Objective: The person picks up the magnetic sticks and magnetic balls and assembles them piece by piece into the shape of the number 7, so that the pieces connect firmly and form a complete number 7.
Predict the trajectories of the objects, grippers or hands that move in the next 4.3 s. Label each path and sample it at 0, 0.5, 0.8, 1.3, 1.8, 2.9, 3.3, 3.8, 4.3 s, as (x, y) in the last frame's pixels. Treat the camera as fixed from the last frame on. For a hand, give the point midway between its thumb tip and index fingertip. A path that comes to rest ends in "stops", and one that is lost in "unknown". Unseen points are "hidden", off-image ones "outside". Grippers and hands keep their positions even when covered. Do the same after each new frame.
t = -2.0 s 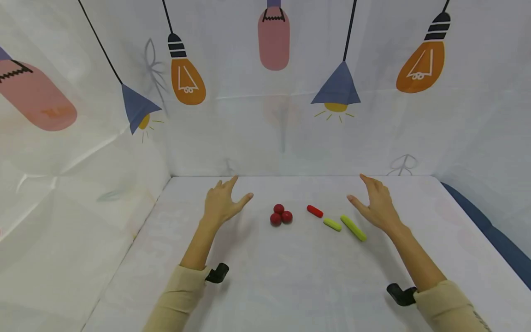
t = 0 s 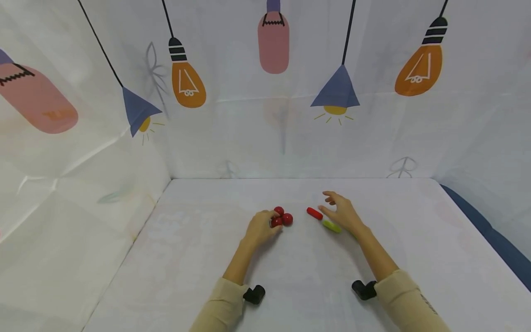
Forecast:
short red magnetic stick: (314, 213) (314, 213) (314, 213) (314, 213) (315, 212) (316, 211) (315, 214) (311, 220) (307, 225)
left hand: (281, 224) (279, 227) (278, 230) (281, 234) stops
right hand: (323, 202) (320, 204) (318, 206) (316, 210) (315, 215) (318, 215) (318, 218) (315, 223) (309, 229)

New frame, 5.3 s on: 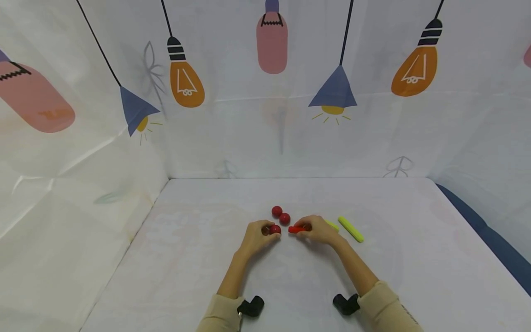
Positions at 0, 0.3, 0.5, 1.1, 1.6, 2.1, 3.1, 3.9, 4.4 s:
right hand: (297, 235) (295, 235) (295, 236) (292, 236) (290, 235) (290, 236) (294, 238) (295, 233) (297, 219)

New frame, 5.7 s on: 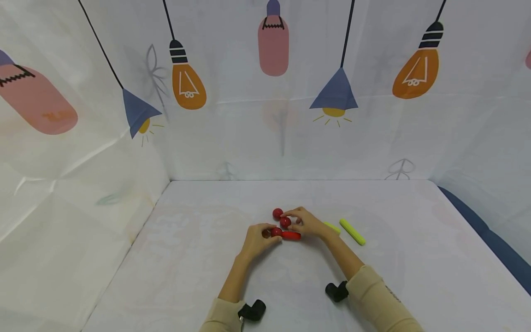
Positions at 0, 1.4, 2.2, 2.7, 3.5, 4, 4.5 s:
red magnetic ball: (285, 222) (300, 222) (310, 230) (310, 234) stops
right hand: (287, 225) (300, 225) (310, 233) (309, 237) (306, 239) (305, 239) (311, 238)

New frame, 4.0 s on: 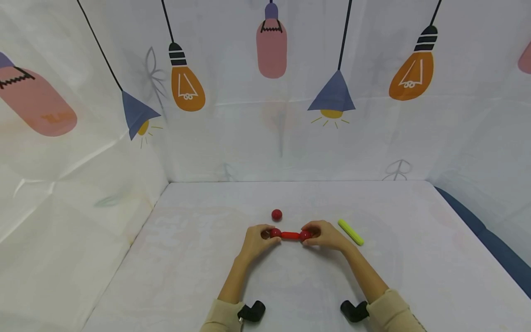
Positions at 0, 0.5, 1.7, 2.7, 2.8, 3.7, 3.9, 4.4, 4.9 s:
long yellow-green magnetic stick: (351, 232) (351, 232) (350, 232) (353, 228) (352, 228) (343, 233) (341, 234) (335, 238) (329, 243)
right hand: (304, 240) (310, 238) (346, 229) (356, 228) (356, 228) (346, 233) (345, 234) (337, 238) (331, 243)

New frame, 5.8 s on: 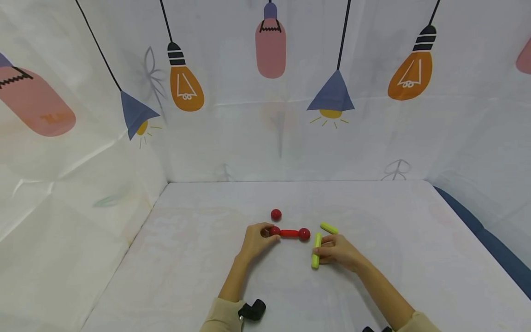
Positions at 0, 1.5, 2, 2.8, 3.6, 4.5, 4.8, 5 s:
long yellow-green magnetic stick: (317, 251) (301, 254) stops
right hand: (318, 250) (301, 255) stops

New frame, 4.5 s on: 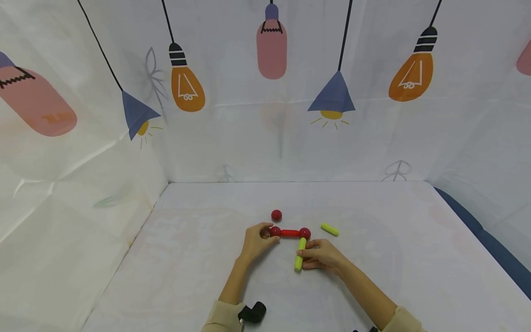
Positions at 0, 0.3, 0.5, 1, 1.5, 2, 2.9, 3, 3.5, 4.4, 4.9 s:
left hand: (278, 235) (278, 235) (277, 235) (277, 235) (273, 237) (280, 246) (296, 248) (298, 248) (299, 250) stops
right hand: (302, 253) (302, 254) (302, 254) (303, 254) (302, 254) (303, 253) (302, 253) (302, 253) (303, 253) (305, 255) (318, 244)

